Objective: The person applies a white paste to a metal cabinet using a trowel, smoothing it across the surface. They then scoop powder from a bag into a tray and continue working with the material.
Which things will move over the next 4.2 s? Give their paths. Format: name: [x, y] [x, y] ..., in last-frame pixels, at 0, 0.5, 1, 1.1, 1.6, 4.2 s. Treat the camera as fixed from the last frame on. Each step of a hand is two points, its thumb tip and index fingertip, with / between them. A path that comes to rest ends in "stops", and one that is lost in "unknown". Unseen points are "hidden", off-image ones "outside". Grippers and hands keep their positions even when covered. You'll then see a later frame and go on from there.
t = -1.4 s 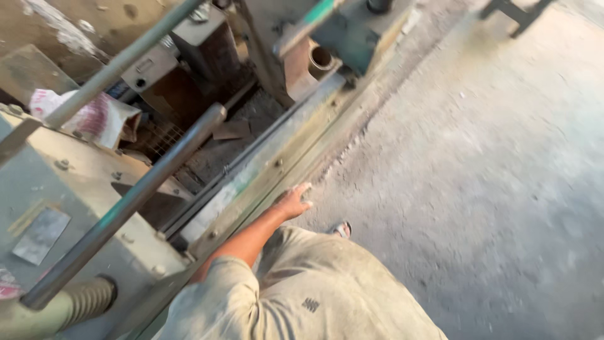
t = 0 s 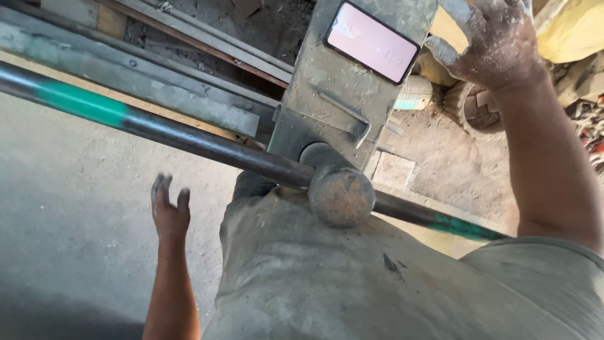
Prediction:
left hand: [187, 191]/[171, 178] [204, 224]/[182, 212] [206, 198]/[187, 184] [206, 204]/[187, 192] [208, 206]/[191, 198] [149, 242]/[138, 236]

